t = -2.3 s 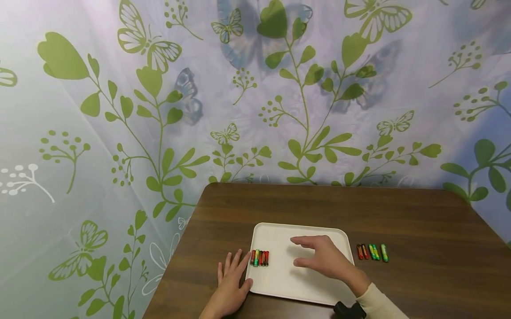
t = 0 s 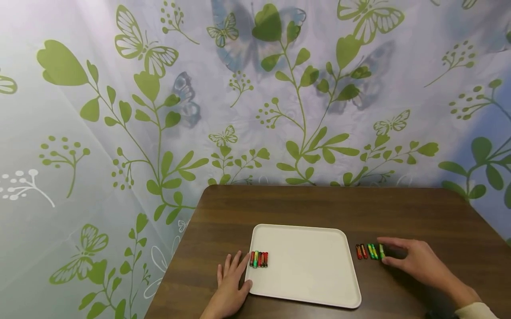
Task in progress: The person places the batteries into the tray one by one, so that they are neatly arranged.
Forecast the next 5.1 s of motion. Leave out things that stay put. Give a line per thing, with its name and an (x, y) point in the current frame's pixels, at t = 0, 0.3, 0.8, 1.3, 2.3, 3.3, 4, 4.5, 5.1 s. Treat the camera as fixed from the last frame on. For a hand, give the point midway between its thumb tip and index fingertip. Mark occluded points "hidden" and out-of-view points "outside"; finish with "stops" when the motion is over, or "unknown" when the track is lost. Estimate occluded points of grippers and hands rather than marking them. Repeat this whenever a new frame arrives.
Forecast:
light green battery: (382, 253) (369, 248) (332, 247) (300, 245) (269, 259) stops
right hand: (384, 252) (370, 246) (334, 246) (302, 246) (271, 260) (289, 249) (337, 244) (368, 252) (374, 252)

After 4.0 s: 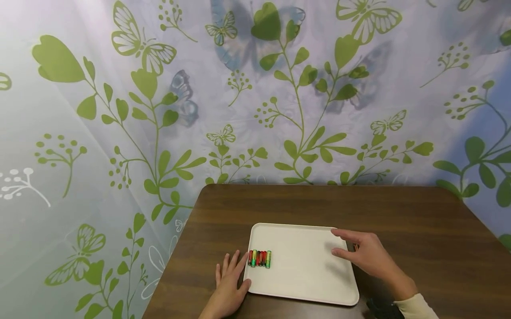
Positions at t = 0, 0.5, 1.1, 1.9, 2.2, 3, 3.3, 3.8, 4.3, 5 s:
green and yellow battery: (372, 249) (372, 249) (372, 249) (368, 251) (350, 252) (301, 253) (286, 256) (275, 258) (272, 259) (272, 260)
right hand: (336, 243) (366, 251) (372, 250) (370, 252) (353, 253) (303, 254) (289, 256) (276, 259) (274, 259) (292, 254)

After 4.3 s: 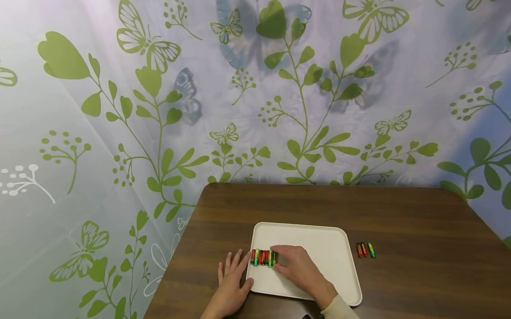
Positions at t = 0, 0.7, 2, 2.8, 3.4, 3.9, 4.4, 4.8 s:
green and yellow battery: (371, 250) (371, 250) (371, 250) (371, 250) (367, 251) (342, 248) (312, 253) (292, 257)
right hand: (276, 259) (295, 254) (377, 248) (373, 251) (369, 251) (345, 249) (314, 256) (294, 259)

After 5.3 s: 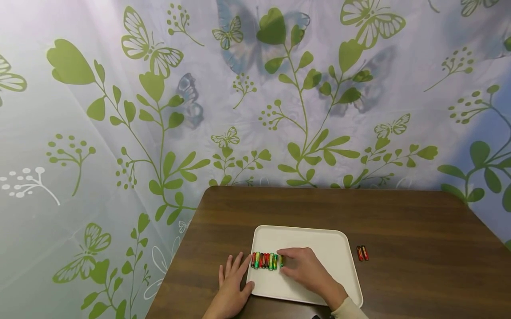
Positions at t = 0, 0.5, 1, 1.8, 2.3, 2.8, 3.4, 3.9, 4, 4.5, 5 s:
red and black battery: (365, 253) (365, 253) (365, 253) (365, 253) (365, 253) (365, 253) (364, 252) (363, 253) (361, 253) (332, 254) (309, 255)
right hand: (283, 263) (281, 262) (287, 263) (322, 256) (354, 252) (366, 251) (366, 253) (365, 254) (362, 254) (335, 256) (310, 257)

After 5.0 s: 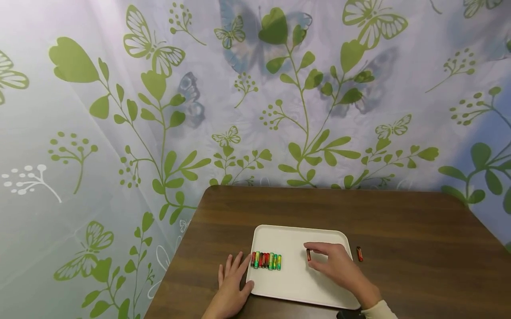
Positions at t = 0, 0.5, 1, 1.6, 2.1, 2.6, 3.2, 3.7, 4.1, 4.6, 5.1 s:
red and black battery: (309, 255) (289, 260) (283, 261) stops
red and black battery: (360, 254) (360, 254) (360, 254) (360, 254) (360, 254) (360, 254) (360, 254) (359, 252) (356, 251) (330, 249) (297, 259)
right hand: (310, 257) (290, 262) (282, 262) (291, 258) (303, 255) (330, 255) (361, 256) (359, 254) (356, 252) (332, 251) (299, 261)

